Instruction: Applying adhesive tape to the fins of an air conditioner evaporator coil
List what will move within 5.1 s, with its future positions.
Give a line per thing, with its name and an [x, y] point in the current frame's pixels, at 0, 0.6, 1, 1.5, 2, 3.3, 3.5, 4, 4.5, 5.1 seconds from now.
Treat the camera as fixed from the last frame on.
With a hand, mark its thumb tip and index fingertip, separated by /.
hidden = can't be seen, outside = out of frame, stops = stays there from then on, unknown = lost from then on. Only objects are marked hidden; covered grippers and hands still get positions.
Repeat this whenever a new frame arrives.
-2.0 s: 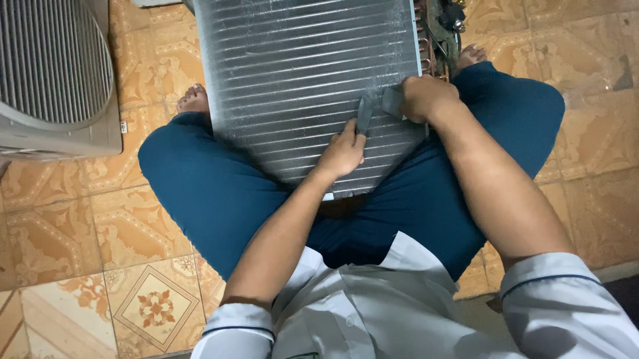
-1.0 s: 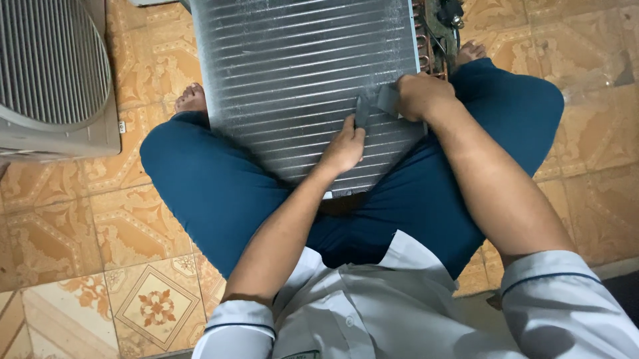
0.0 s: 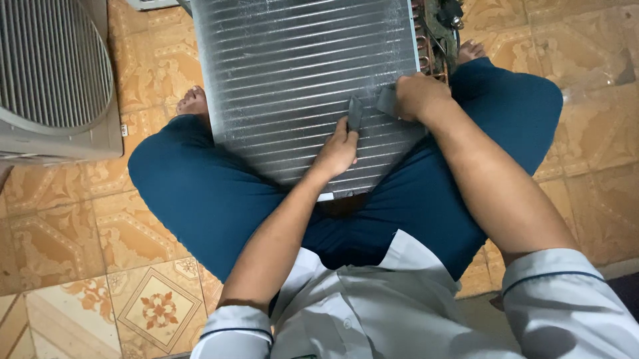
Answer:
narrow gray flat strip: [354, 115] [354, 112] [353, 114] [329, 118] [356, 119] [362, 113] [361, 114] [361, 114] [362, 114] [367, 114]
wide gray flat strip: [386, 101] [389, 99] [389, 100] [384, 92] [404, 97] [394, 95] [392, 96] stops
left hand: [356, 134]/[352, 121] [354, 132]/[350, 120] [356, 133]/[351, 122] [338, 145]/[324, 124] [361, 144]/[352, 124] [362, 140]/[351, 116] [360, 142]/[350, 117] [360, 142]/[351, 117] [359, 140]/[349, 112] [363, 140]/[355, 112]
right hand: [404, 102]/[408, 98] [405, 101]/[408, 98] [413, 107]/[412, 100] [385, 98]/[391, 78] [396, 99]/[394, 84] [413, 100]/[414, 98] stops

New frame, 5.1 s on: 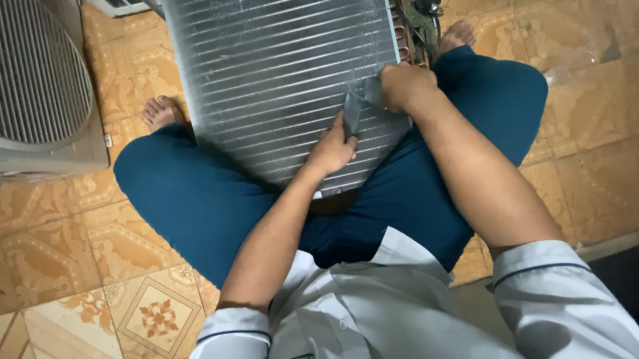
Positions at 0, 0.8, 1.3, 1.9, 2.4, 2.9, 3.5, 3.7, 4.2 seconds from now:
narrow gray flat strip: [351, 114] [351, 114] [351, 115] [339, 106] [344, 107] [348, 111] [349, 111] [349, 111] [336, 104]
left hand: [349, 141]/[340, 112] [350, 138]/[340, 111] [349, 139]/[342, 109] [340, 129]/[328, 101] [344, 131]/[334, 103] [347, 134]/[336, 107] [347, 133]/[336, 107] [346, 134]/[337, 107] [337, 126]/[329, 99]

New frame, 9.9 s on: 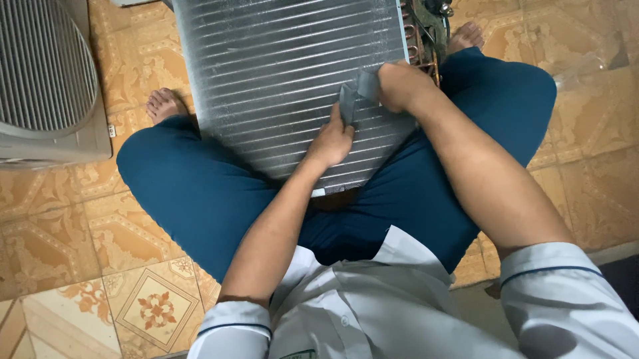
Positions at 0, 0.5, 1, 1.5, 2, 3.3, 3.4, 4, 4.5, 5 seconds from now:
right hand: [389, 95]/[391, 90] [388, 95]/[389, 92] [388, 95]/[390, 91] [377, 96]/[383, 90] [387, 94]/[390, 90] [400, 93]/[397, 89] [401, 93]/[398, 86] [400, 91]/[398, 83] [393, 91]/[390, 87] [390, 88]/[388, 87]

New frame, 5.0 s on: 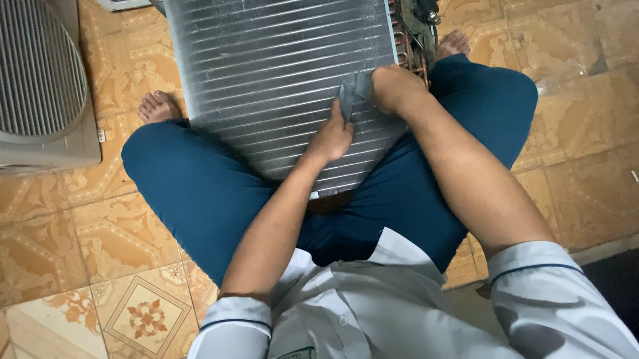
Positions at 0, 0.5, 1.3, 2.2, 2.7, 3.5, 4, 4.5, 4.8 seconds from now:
narrow gray flat strip: [346, 102] [347, 102] [347, 102] [347, 103] [352, 115] [354, 118] [349, 118] stops
wide gray flat strip: [363, 86] [364, 86] [365, 86] [365, 86] [374, 90] [376, 95] [373, 96] [374, 92] [373, 90]
left hand: [346, 124]/[333, 99] [349, 123]/[335, 99] [349, 123]/[334, 100] [349, 124]/[338, 98] [349, 142]/[339, 107] [349, 146]/[343, 112] [346, 147]/[340, 114] stops
right hand: [387, 93]/[385, 92] [390, 98]/[386, 93] [387, 95]/[386, 90] [392, 97]/[387, 92] [392, 97]/[391, 95] [384, 118]/[394, 103] [390, 107]/[394, 105] [391, 103]/[389, 95] [388, 101]/[384, 84]

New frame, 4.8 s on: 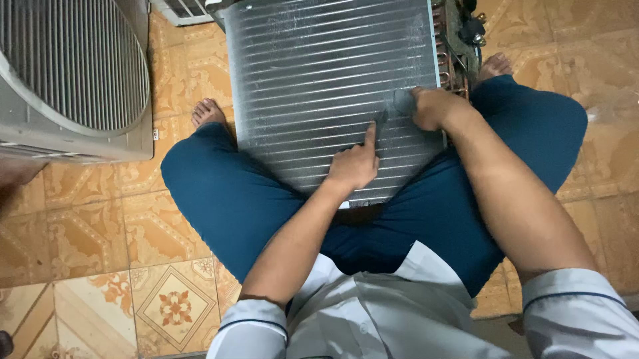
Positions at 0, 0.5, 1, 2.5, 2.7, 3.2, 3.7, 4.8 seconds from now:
narrow gray flat strip: [379, 129] [378, 127] [377, 126] [377, 126] [373, 124] [374, 122] [373, 124] [378, 115]
left hand: [374, 158]/[370, 126] [372, 158]/[368, 126] [371, 157]/[367, 126] [372, 158]/[366, 126] [369, 156]/[363, 124] [372, 152]/[362, 121] [370, 148]/[362, 121] [378, 136]/[367, 115]
right hand: [419, 113]/[416, 96] [414, 114]/[410, 100] [413, 112]/[410, 106] [409, 114]/[413, 102] [414, 113]/[416, 104] [415, 112]/[414, 103] [419, 113]/[416, 113] [416, 114]/[416, 115]

